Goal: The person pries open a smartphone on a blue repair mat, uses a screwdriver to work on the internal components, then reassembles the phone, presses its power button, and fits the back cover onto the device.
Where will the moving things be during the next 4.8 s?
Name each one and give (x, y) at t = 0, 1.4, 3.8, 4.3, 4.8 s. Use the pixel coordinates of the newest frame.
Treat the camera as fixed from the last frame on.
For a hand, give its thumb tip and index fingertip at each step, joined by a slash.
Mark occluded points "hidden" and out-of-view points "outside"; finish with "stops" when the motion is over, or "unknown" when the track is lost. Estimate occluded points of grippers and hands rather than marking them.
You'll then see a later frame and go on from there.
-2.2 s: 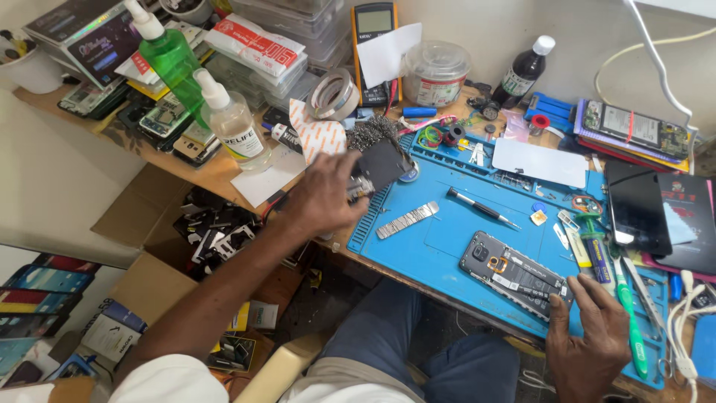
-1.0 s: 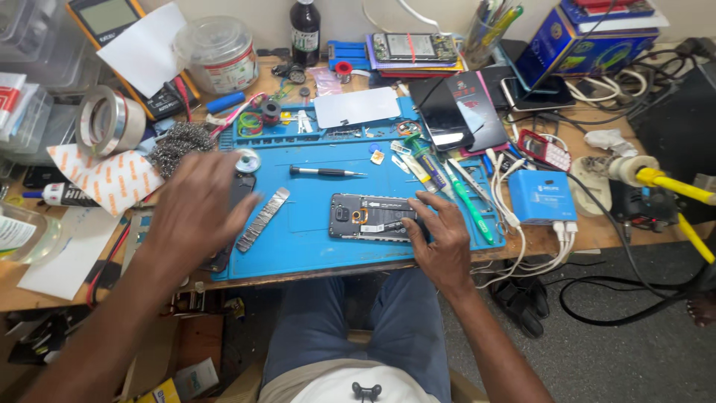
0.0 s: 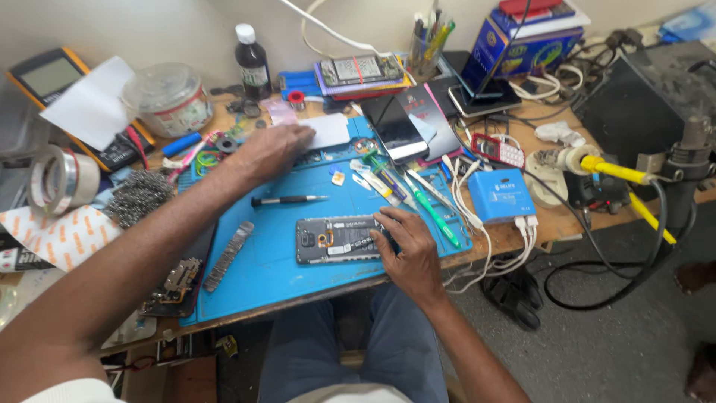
light blue phone back cover: hidden hidden hidden (302, 255) (271, 242)
left hand: (303, 146)/(310, 138) (426, 153)/(427, 144) (286, 262)/(286, 252) (250, 278)/(296, 223) (216, 246)/(271, 208)

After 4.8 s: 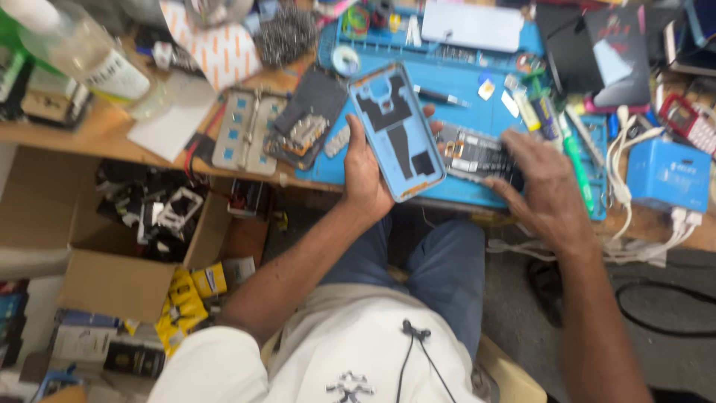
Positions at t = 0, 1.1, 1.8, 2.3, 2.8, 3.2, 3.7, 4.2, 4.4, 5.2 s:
black-screen smartphone: (475, 156) (451, 123) (405, 115) (446, 147) (451, 133) (445, 126) (443, 143) (452, 150) (450, 153) (454, 144)
light blue phone back cover: (397, 132) (400, 138) (399, 118) (446, 145) (460, 109) (455, 98) (446, 133) (456, 137) (453, 140) (457, 131)
left hand: (346, 114)/(409, 96) (360, 117)/(410, 105) (383, 125)/(425, 113) (430, 137)/(439, 113) (441, 110)/(451, 91) (437, 102)/(440, 81) (410, 132)/(415, 113) (423, 137)/(426, 121) (429, 147)/(431, 125) (429, 137)/(432, 120)
right hand: (491, 179)/(509, 132) (474, 138)/(483, 118) (409, 169)/(415, 131) (486, 112)/(499, 76) (485, 124)/(495, 99) (470, 134)/(484, 100) (480, 164)/(491, 144) (484, 155)/(493, 129) (475, 156)/(479, 134) (491, 151)/(507, 130)

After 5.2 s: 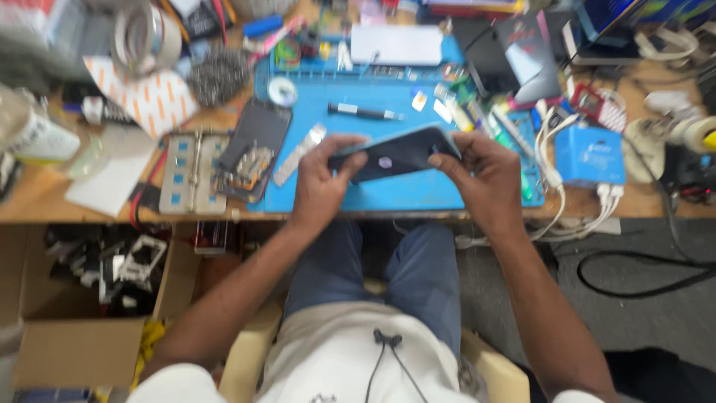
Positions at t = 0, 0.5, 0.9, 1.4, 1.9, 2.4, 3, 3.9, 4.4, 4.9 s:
black-screen smartphone: (394, 156) (403, 149) (394, 153) (384, 166) (403, 169) (274, 185) (300, 215) (317, 215) (358, 184) (365, 181)
light blue phone back cover: (394, 143) (415, 133) (395, 140) (387, 155) (405, 159) (277, 174) (306, 202) (332, 211) hidden hidden
left hand: (369, 153)/(369, 137) (392, 137)/(403, 119) (357, 145)/(357, 127) (377, 158)/(380, 147) (372, 161)/(376, 144) (227, 166)/(221, 146) (252, 186)/(246, 159) (292, 168)/(282, 148) (338, 135)/(333, 119) (347, 135)/(345, 116)
right hand: (429, 157)/(439, 136) (415, 146)/(422, 117) (404, 164)/(415, 143) (397, 170)/(399, 146) (428, 177)/(430, 158) (489, 119)/(486, 111) (458, 115)/(458, 111) (460, 92)/(463, 94) (460, 86)/(466, 91) (457, 88)/(460, 89)

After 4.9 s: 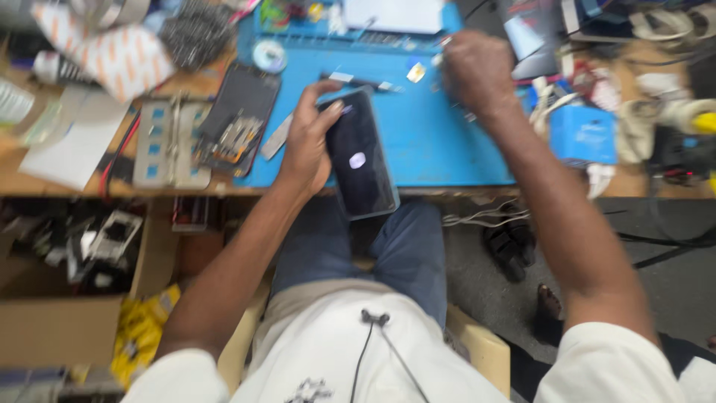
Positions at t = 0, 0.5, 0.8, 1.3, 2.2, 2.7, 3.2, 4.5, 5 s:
small SIM card tray: hidden hidden (446, 78) (428, 109) (426, 110) (426, 122) (425, 122) (416, 137) (416, 137)
right hand: (453, 60)/(456, 62) (446, 62)/(455, 59) (444, 83)/(443, 79) (438, 89)/(441, 83) (438, 116)/(441, 113) (444, 126)/(447, 121) (431, 133)/(435, 124) (431, 134)/(434, 131) (430, 142)/(428, 133)

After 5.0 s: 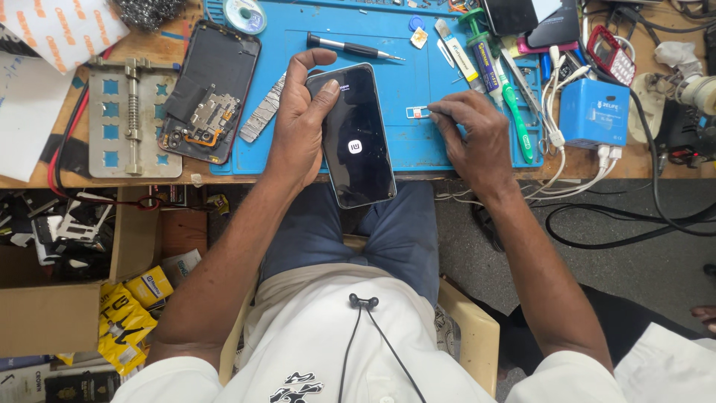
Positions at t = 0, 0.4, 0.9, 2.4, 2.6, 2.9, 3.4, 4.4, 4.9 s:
black-screen smartphone: (354, 137) (353, 137) (353, 136) (344, 103) (347, 105) (354, 110) (362, 113) (390, 73) (429, 14)
small SIM card tray: (417, 112) (417, 112) (417, 112) (390, 153) (388, 152) (391, 161) (392, 162) hidden hidden
tiny red and white SIM card: (418, 112) (416, 111) (417, 112) (393, 155) (391, 154) (391, 161) hidden hidden hidden
left hand: (338, 85)/(333, 57) (337, 87)/(332, 57) (337, 85)/(333, 57) (332, 35)/(340, 34) (335, 37)/(342, 36) (349, 42)/(354, 38) (358, 44)/(363, 41) (286, 43)/(320, 34) (383, 0)/(459, 15)
right hand: (431, 119)/(430, 108) (423, 140)/(416, 117) (410, 150)/(416, 117) (398, 160)/(400, 154) (394, 160)/(397, 152) (395, 167)/(399, 160) (395, 163)/(397, 158) (445, 90)/(452, 43) outside

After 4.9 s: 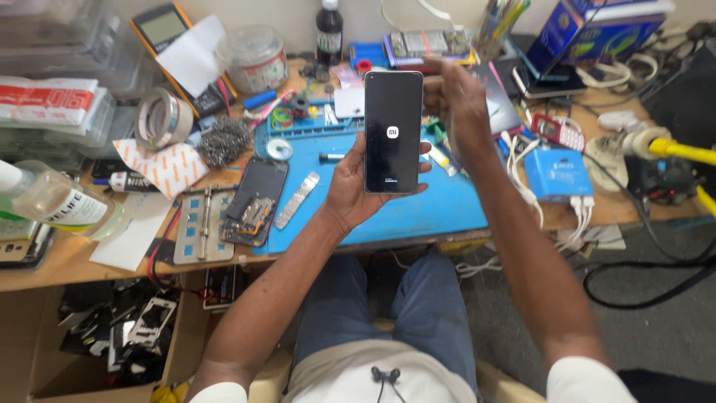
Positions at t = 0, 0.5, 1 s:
black-screen smartphone: (393, 131) (409, 82) (412, 94)
left hand: (360, 129)/(414, 128) (378, 70)/(430, 60) (380, 92)/(425, 87)
right hand: (446, 72)/(422, 65) (456, 112)/(456, 87) (456, 112)/(455, 90)

